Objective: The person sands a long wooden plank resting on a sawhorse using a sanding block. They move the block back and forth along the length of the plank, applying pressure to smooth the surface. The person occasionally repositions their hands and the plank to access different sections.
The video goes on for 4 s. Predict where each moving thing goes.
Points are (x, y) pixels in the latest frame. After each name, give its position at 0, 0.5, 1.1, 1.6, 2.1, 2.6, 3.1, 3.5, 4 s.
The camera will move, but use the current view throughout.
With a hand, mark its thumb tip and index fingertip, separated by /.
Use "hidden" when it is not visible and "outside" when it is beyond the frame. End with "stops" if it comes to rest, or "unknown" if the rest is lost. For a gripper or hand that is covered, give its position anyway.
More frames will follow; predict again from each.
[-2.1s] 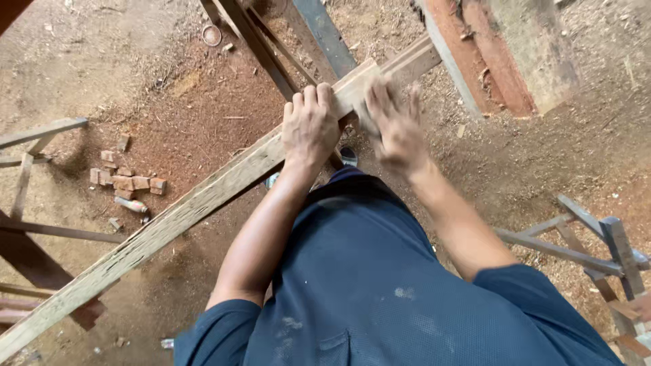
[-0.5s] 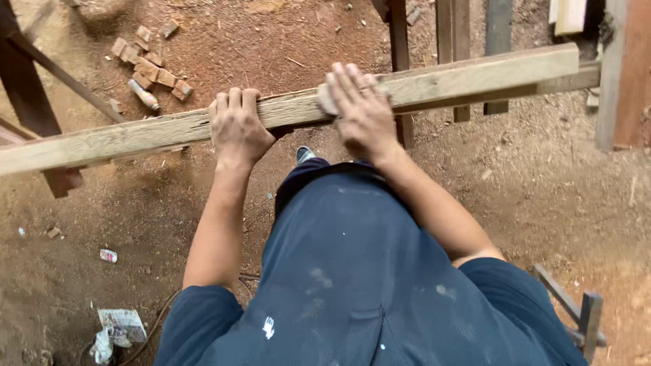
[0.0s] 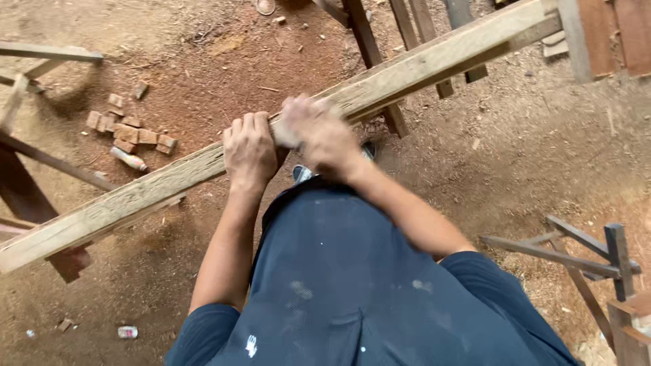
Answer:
long wooden plank: (267, 142) (245, 143) (251, 133) (259, 133) (266, 134) (288, 126) (303, 134) (301, 126) (276, 134)
folded gray sandpaper pad: (293, 130) (307, 127) (395, 69) (429, 49) (416, 49) (335, 87) (354, 67) (357, 55) (317, 82)
left hand: (270, 135)/(263, 124) (256, 130)/(257, 124) (273, 132)/(259, 119) (274, 126)/(262, 119) (291, 131)/(263, 119) (269, 120)/(264, 116) (299, 135)/(265, 119) (293, 160)/(281, 92) (269, 171)/(253, 108)
right hand: (331, 116)/(315, 99) (348, 104)/(332, 81) (391, 71)/(391, 61) (407, 67)/(409, 33) (403, 74)/(401, 44) (331, 89)/(327, 80) (355, 61)/(365, 77) (356, 46)/(368, 69) (320, 94)/(312, 85)

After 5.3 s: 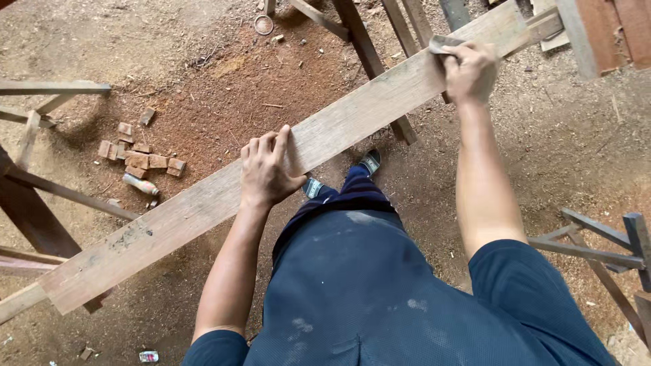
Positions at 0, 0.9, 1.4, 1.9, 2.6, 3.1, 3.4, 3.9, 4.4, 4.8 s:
long wooden plank: (285, 158) (292, 152) (297, 148) (286, 171) (294, 186) (292, 184) (295, 185) (281, 176) (271, 160) (267, 153)
folded gray sandpaper pad: (446, 47) (428, 33) (474, 34) (424, 68) (470, 93) (488, 108) (446, 45) (517, 91) (456, 85) (415, 83)
left hand: (303, 179)/(285, 126) (307, 180)/(281, 124) (312, 170)/(279, 123) (319, 143)/(301, 124) (406, 166)/(379, 94) (430, 141)/(417, 80) (426, 134)/(413, 75) (442, 124)/(419, 67) (444, 126)/(449, 76) (403, 105)/(414, 78)
right hand: (428, 54)/(421, 62) (418, 33)/(416, 59) (457, 32)/(447, 52) (415, 68)/(410, 72) (463, 102)/(463, 78) (484, 100)/(477, 78) (452, 50)/(448, 12) (491, 94)/(504, 64) (459, 77)/(454, 74) (446, 33)/(449, 34)

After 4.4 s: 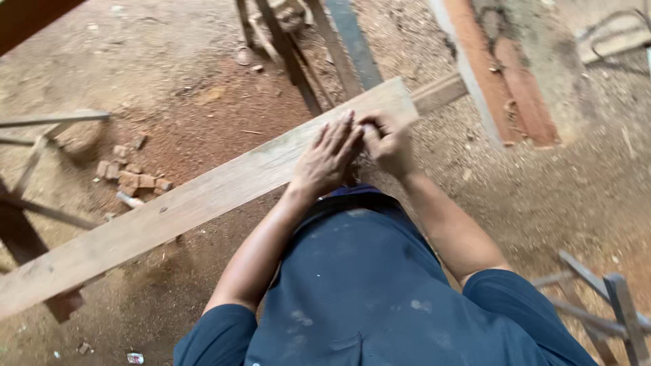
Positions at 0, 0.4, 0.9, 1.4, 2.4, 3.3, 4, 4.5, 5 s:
long wooden plank: (183, 208) (202, 193) (219, 194) (248, 179) (247, 185) (284, 159) (294, 161) (297, 169) (292, 176)
folded gray sandpaper pad: (366, 130) (340, 124) (354, 110) (311, 124) (320, 124) (308, 144) (249, 191) (263, 180) (262, 190)
left hand: (361, 167)/(359, 123) (332, 145)/(338, 120) (346, 123)/(345, 105) (308, 125)/(309, 115) (310, 137)/(302, 121) (274, 174)/(267, 161) (260, 193)/(255, 181) (261, 191)/(263, 172) (264, 197)/(262, 185)
right hand: (368, 124)/(362, 121) (366, 78)/(374, 76) (352, 83)/(354, 82) (342, 75)/(352, 75) (351, 130)/(328, 88) (362, 103)/(354, 74) (332, 111)/(349, 101) (336, 119)/(343, 104) (335, 146)/(326, 113)

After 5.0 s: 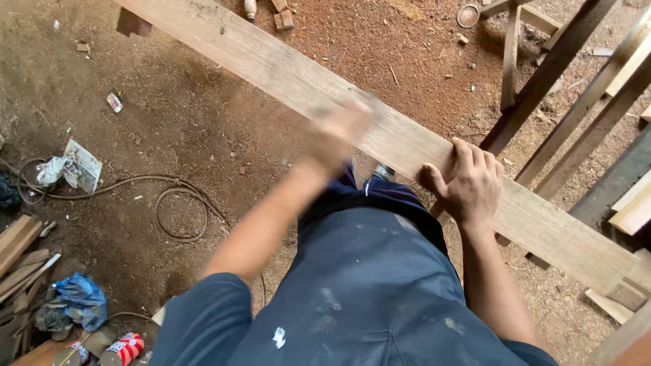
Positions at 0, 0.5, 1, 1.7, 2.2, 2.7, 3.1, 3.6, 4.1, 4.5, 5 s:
long wooden plank: (371, 127) (378, 124) (366, 140) (378, 145) (378, 141) (369, 131) (361, 126) (368, 134) (375, 142) (398, 172) (385, 174)
folded gray sandpaper pad: (356, 107) (381, 94) (296, 71) (264, 66) (229, 51) (255, 53) (182, 6) (216, 28) (211, 25) (232, 65) (226, 79)
left hand: (348, 112)/(362, 104) (365, 107)/(376, 102) (259, 69)/(264, 68) (244, 79)/(250, 79) (300, 97)/(311, 92) (254, 66)/(270, 56) (198, 12)/(211, 18) (206, 34)/(215, 43) (214, 32)/(224, 29) (228, 73)/(229, 62) (219, 86)/(222, 67)
right hand: (427, 165)/(461, 140) (436, 160)/(462, 137) (366, 173)/(388, 120) (359, 161)/(374, 112) (352, 163)/(384, 110) (344, 150)/(369, 98) (341, 148)/(366, 97) (338, 152)/(362, 100) (301, 152)/(289, 101) (269, 133)/(272, 74) (277, 149)/(272, 88)

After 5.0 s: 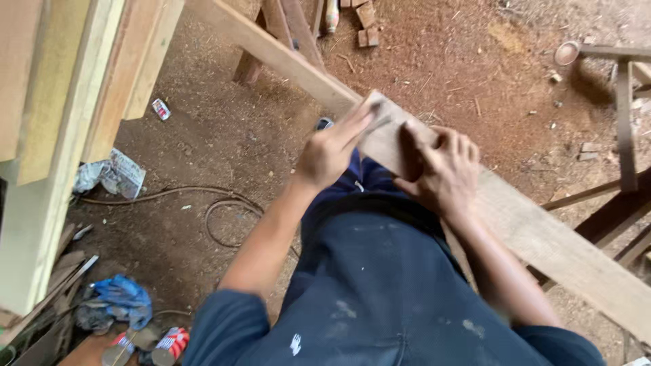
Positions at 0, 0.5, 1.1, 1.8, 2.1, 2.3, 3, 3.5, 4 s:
long wooden plank: (529, 236) (536, 231) (534, 230) (525, 229) (518, 234) (514, 229) (499, 245) (488, 238) (535, 219)
folded gray sandpaper pad: (372, 116) (361, 119) (401, 70) (352, 126) (352, 123) (371, 107) (385, 157) (406, 164) (478, 178)
left hand: (363, 122)/(371, 104) (352, 130)/(352, 107) (383, 89)/(392, 71) (346, 134)/(347, 115) (347, 141)/(347, 123) (361, 124)/(364, 112) (382, 86)/(359, 52) (384, 106)/(380, 107) (338, 93)/(324, 80)
right hand: (393, 184)/(407, 127) (395, 179)/(408, 122) (398, 175)/(415, 117) (393, 180)/(414, 119) (391, 182)/(415, 122) (391, 181)/(419, 121) (394, 168)/(428, 125) (346, 140)/(389, 100) (461, 120)/(510, 117)

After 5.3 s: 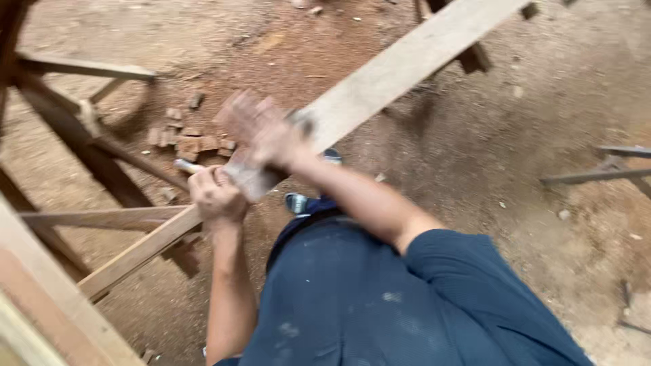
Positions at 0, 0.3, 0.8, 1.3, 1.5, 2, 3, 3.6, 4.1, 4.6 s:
long wooden plank: (392, 73) (390, 87) (387, 81) (381, 91) (393, 87) (387, 121) (378, 93) (338, 112) (332, 117) (325, 125)
folded gray sandpaper pad: (290, 130) (416, 66) (407, 61) (379, 102) (507, 23) (536, 25) (410, 79) (439, 59) (461, 45) (515, 26)
left hand: (223, 170)/(222, 172) (230, 171)/(224, 173) (234, 177)/(216, 173) (261, 162)/(236, 152) (303, 166)/(255, 128) (374, 120)/(346, 116) (358, 87)/(348, 89) (386, 55)/(372, 70) (360, 58)/(351, 69) (367, 65)/(353, 85)
right hand: (290, 105)/(304, 62) (356, 47)/(378, 9) (349, 76)/(355, 43) (340, 105)/(341, 60) (429, 18)/outside (487, 6)/outside (381, 82)/(372, 54) (401, 66)/(399, 28) (414, 26)/(415, 6) outside

